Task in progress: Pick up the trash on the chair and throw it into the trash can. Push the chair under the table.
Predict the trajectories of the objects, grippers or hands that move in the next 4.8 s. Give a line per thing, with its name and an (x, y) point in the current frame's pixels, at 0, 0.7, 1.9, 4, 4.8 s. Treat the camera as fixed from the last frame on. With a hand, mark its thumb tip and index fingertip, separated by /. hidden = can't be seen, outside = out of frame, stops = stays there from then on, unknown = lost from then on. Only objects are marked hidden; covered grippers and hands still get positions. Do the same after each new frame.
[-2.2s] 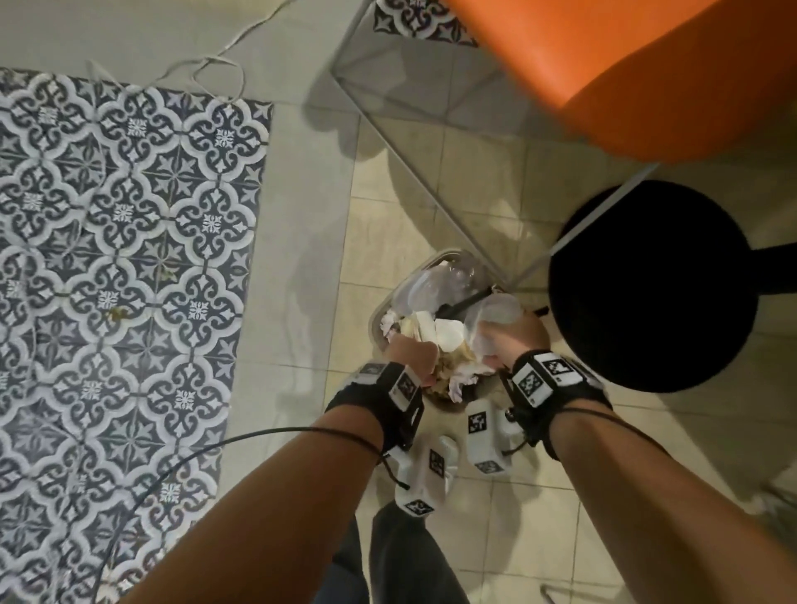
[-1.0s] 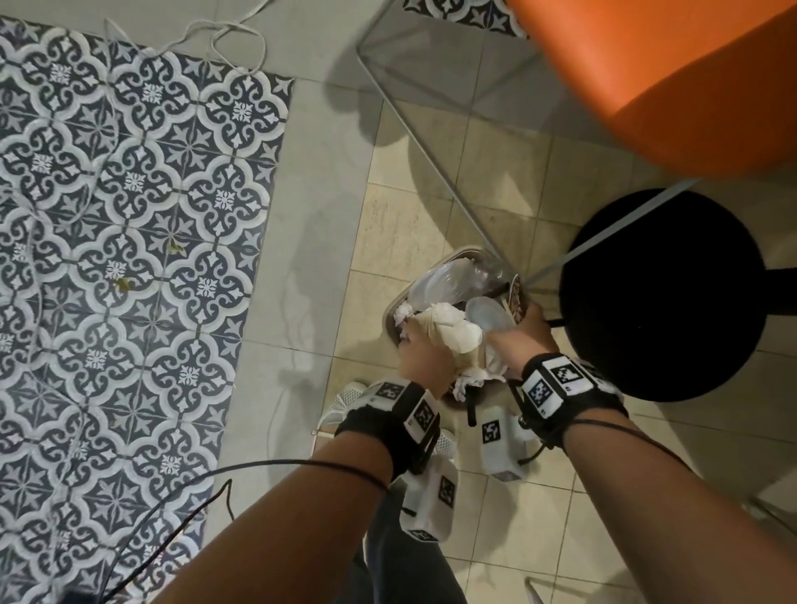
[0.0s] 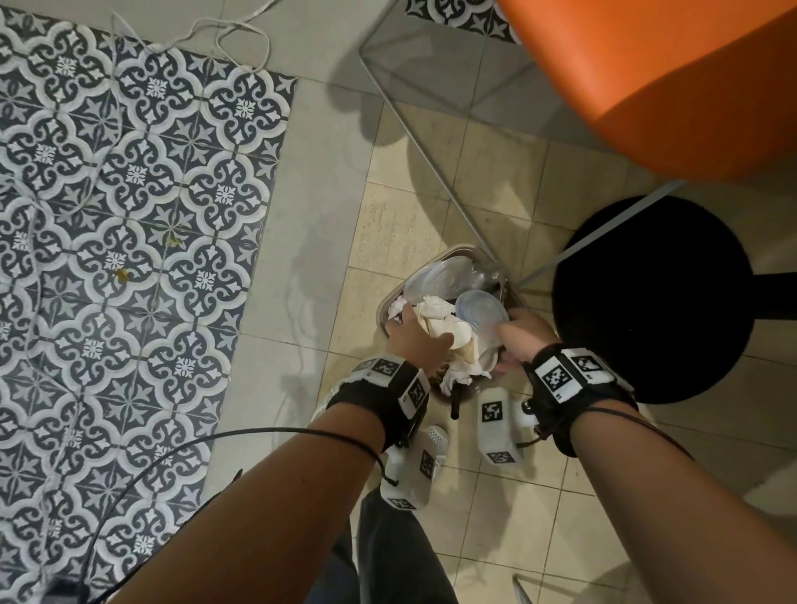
crumpled white paper trash: (440, 321) (439, 324) (465, 353) stops
clear plastic cup with wrapper: (481, 313) (483, 316) outside hidden hidden
right hand: (496, 333)/(492, 327) (481, 332)/(509, 312) unknown

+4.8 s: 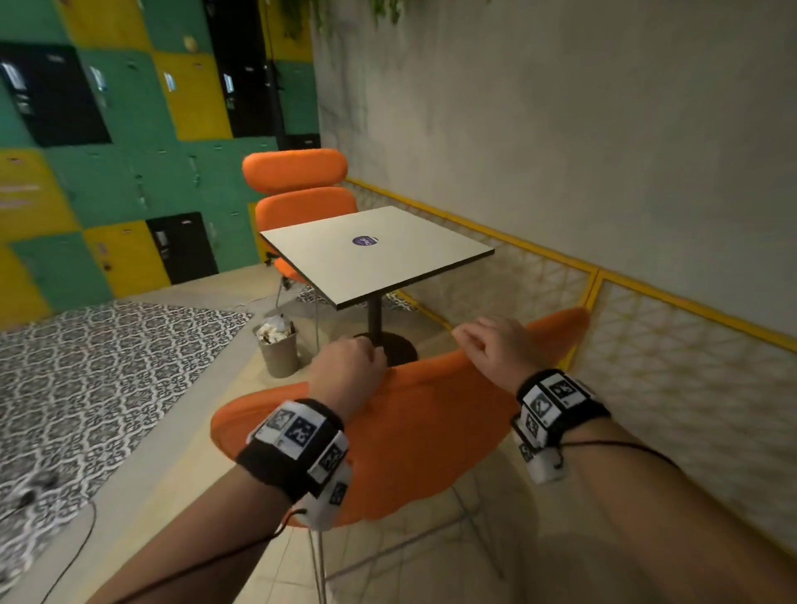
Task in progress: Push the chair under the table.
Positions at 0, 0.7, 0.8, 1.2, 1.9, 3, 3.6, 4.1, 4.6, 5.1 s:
orange padded chair: (405, 430) (406, 440) (411, 447) (417, 449) (442, 375) (448, 323) (447, 321) (443, 324) (433, 313) (437, 313)
left hand: (383, 342)/(373, 359) (386, 377)/(357, 416) (383, 378)/(353, 413) (380, 356)/(359, 384) (439, 268)/(430, 289) (474, 220)/(472, 235) (480, 224)/(475, 243) (477, 223)/(475, 239) (452, 217)/(448, 233) (459, 219)/(454, 234)
right hand: (456, 332)/(458, 342) (479, 347)/(497, 387) (485, 351)/(502, 392) (462, 379)/(485, 361) (493, 284)/(501, 275) (503, 235)/(500, 223) (508, 242)/(509, 229) (505, 237)/(504, 227) (481, 234)/(483, 224) (485, 235)/(487, 215)

